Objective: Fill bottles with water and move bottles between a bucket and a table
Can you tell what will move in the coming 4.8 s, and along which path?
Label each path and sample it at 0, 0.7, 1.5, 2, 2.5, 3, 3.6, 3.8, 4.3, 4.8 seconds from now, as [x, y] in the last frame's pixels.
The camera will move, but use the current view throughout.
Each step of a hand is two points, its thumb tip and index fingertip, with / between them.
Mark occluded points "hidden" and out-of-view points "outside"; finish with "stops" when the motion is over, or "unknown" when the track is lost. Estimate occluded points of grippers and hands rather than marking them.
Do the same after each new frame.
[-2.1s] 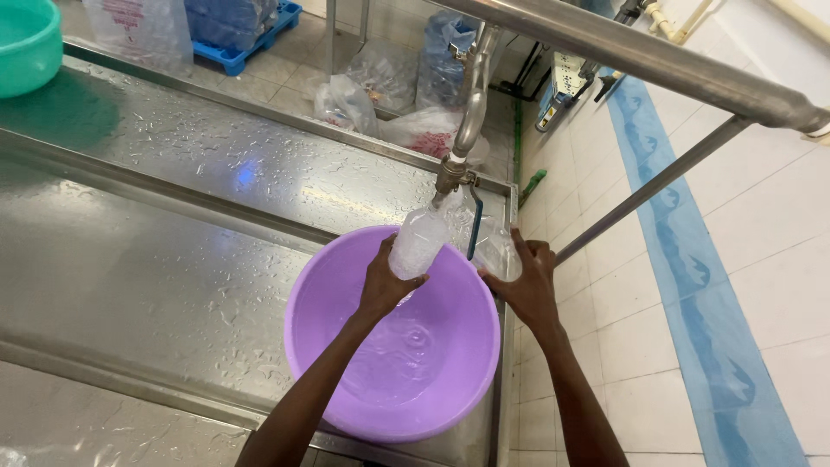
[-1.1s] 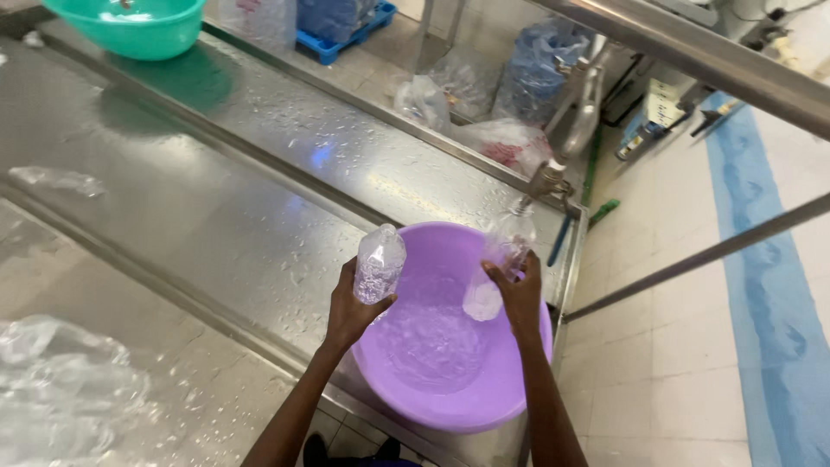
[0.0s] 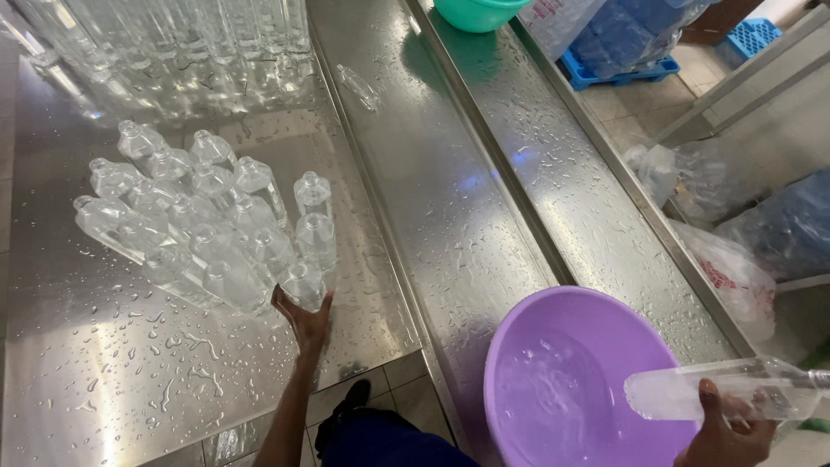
clear plastic bottle: [713, 392] [716, 399] [719, 395] [731, 398] [734, 398] [732, 398] [701, 390] [666, 394] [495, 377] [363, 332]
left hand: [334, 294]/[274, 284] [371, 319]/[354, 315] [766, 433]/[756, 358] [775, 435]/[766, 358] [774, 439]/[763, 359] [773, 439]/[762, 360] [729, 432]/[719, 359] [682, 432]/[674, 362] [528, 411]/[493, 340] [254, 359]/[238, 332]
right hand: [707, 388]/[760, 399] [703, 397]/[750, 402] outside outside [827, 452]/outside outside outside outside [472, 407]/[528, 345] [349, 365]/[386, 302]

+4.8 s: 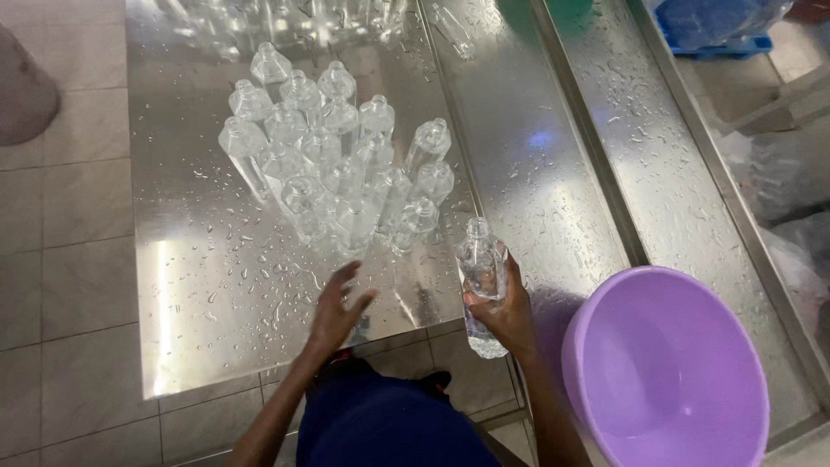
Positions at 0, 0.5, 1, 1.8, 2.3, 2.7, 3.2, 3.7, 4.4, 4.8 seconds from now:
clear plastic bottle: [482, 285] [476, 274] [483, 273] [469, 237] [478, 230] [501, 237] [500, 239] [499, 225] [496, 188] [501, 182]
left hand: [381, 297]/[360, 269] [248, 308]/[194, 298] [258, 312]/[202, 293] stops
right hand: [470, 314]/[505, 260] [456, 292]/[486, 233] [459, 285]/[488, 229] [442, 250]/[468, 191] [454, 248]/[488, 188] [475, 244]/[511, 194] [474, 246]/[511, 195] [475, 235]/[513, 181] [473, 196]/[510, 150] [476, 188]/[514, 140]

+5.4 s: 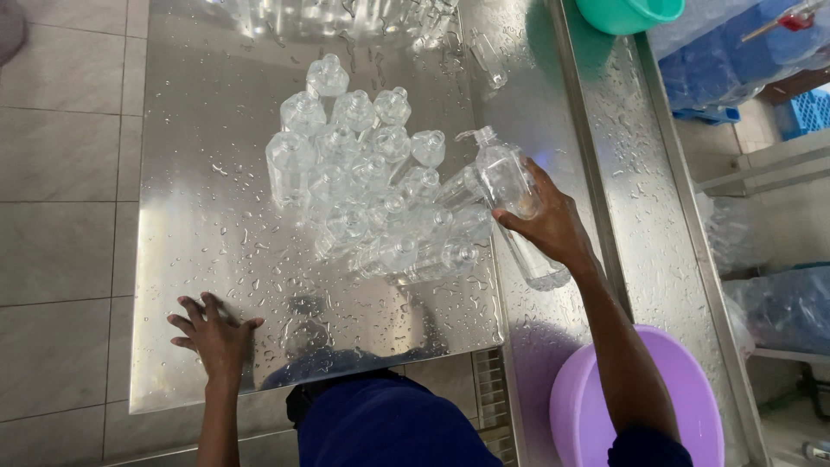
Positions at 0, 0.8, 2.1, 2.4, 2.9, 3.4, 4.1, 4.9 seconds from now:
clear plastic bottle: [519, 210] [482, 201] [470, 161] [459, 155] [445, 165] [418, 135] [409, 123] [391, 166]
right hand: [495, 222]/[527, 165] [456, 212]/[478, 156] [443, 168]/[473, 122] [436, 165]/[462, 111] [414, 173]/[442, 122] [385, 143]/[420, 91] [378, 135]/[413, 79] [362, 179]/[384, 114]

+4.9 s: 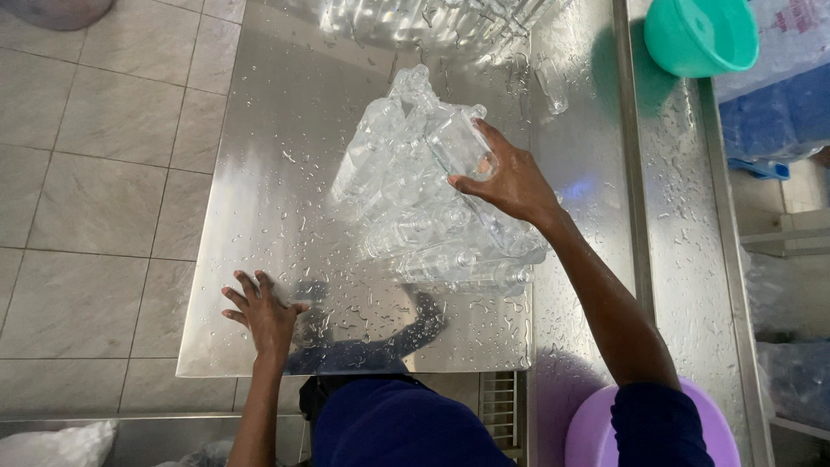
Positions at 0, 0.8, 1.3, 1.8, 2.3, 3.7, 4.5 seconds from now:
clear plastic bottle: [477, 179] [468, 214] [494, 241] [506, 232] [519, 231] [570, 390] [523, 356]
right hand: [449, 188]/[476, 128] [444, 231]/[462, 168] [463, 255]/[486, 191] [478, 240]/[502, 183] [492, 235]/[523, 178] [546, 384]/[580, 337] [492, 368]/[524, 299]

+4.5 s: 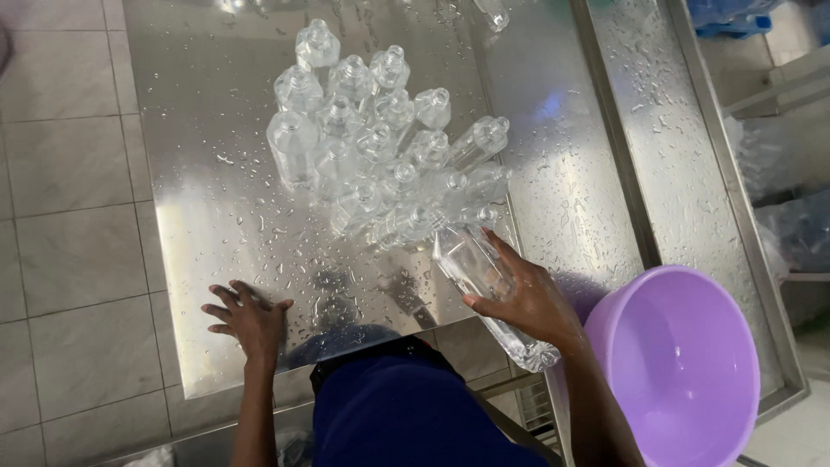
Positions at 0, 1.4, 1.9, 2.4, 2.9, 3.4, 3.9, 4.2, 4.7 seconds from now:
clear plastic bottle: [493, 294] [458, 276] [454, 262] [449, 242] [510, 230] [727, 390] [710, 462] [659, 450] [677, 450]
left hand: [290, 310]/[236, 290] [292, 311]/[236, 289] [291, 312]/[237, 289] [292, 309]/[238, 287] [292, 313]/[237, 291] [293, 307]/[270, 290] [654, 337]/[650, 351] [727, 368]/[709, 371] [726, 381]/[728, 391]
right hand: [462, 315]/[484, 238] [425, 290]/[448, 217] [426, 278]/[450, 201] [416, 253]/[443, 180] [484, 255]/[538, 186] [692, 378]/[791, 399] outside/[710, 422] [701, 442]/[646, 410] [714, 444]/[662, 410]

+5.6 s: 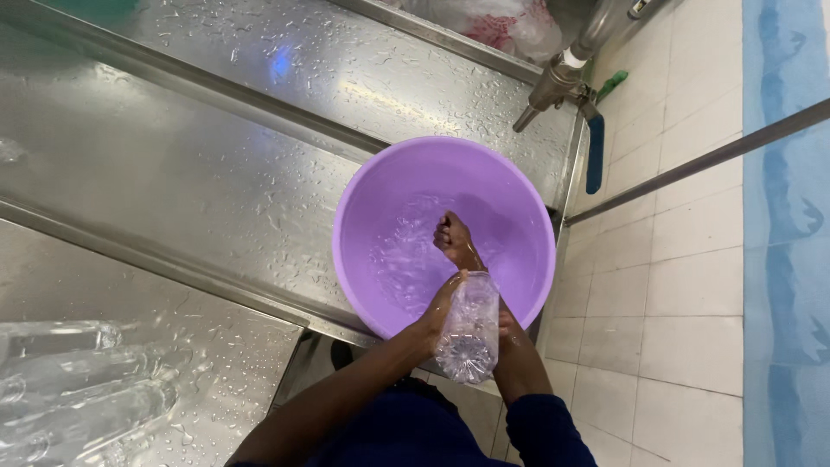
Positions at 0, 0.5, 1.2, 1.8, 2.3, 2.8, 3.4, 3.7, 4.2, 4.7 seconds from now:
clear plastic bottle: [469, 324] [441, 285] [412, 297] [365, 300] [377, 297] [436, 300] [394, 326] [389, 300] [472, 198] [494, 179]
purple plastic basin: [444, 243] [444, 243] [480, 241] [463, 208] [476, 182] [502, 162] [510, 214] [492, 226] [476, 236] [476, 236]
left hand: [474, 276]/[494, 298] [418, 245]/[461, 261] [406, 257]/[448, 271] [377, 249]/[412, 275] [385, 249]/[419, 268] [430, 244]/[459, 263] [404, 267]/[427, 270] [372, 234]/[401, 249] [498, 224]/[474, 154] [526, 188]/[491, 117]
right hand: [442, 212]/[441, 221] [464, 302]/[465, 284] [574, 244]/[593, 212] [540, 170]/[556, 137] [549, 141]/[558, 131] [545, 150]/[554, 147] [599, 238]/[627, 211] [559, 283]/[582, 275] [556, 282]/[584, 283] [588, 131]/[582, 94]

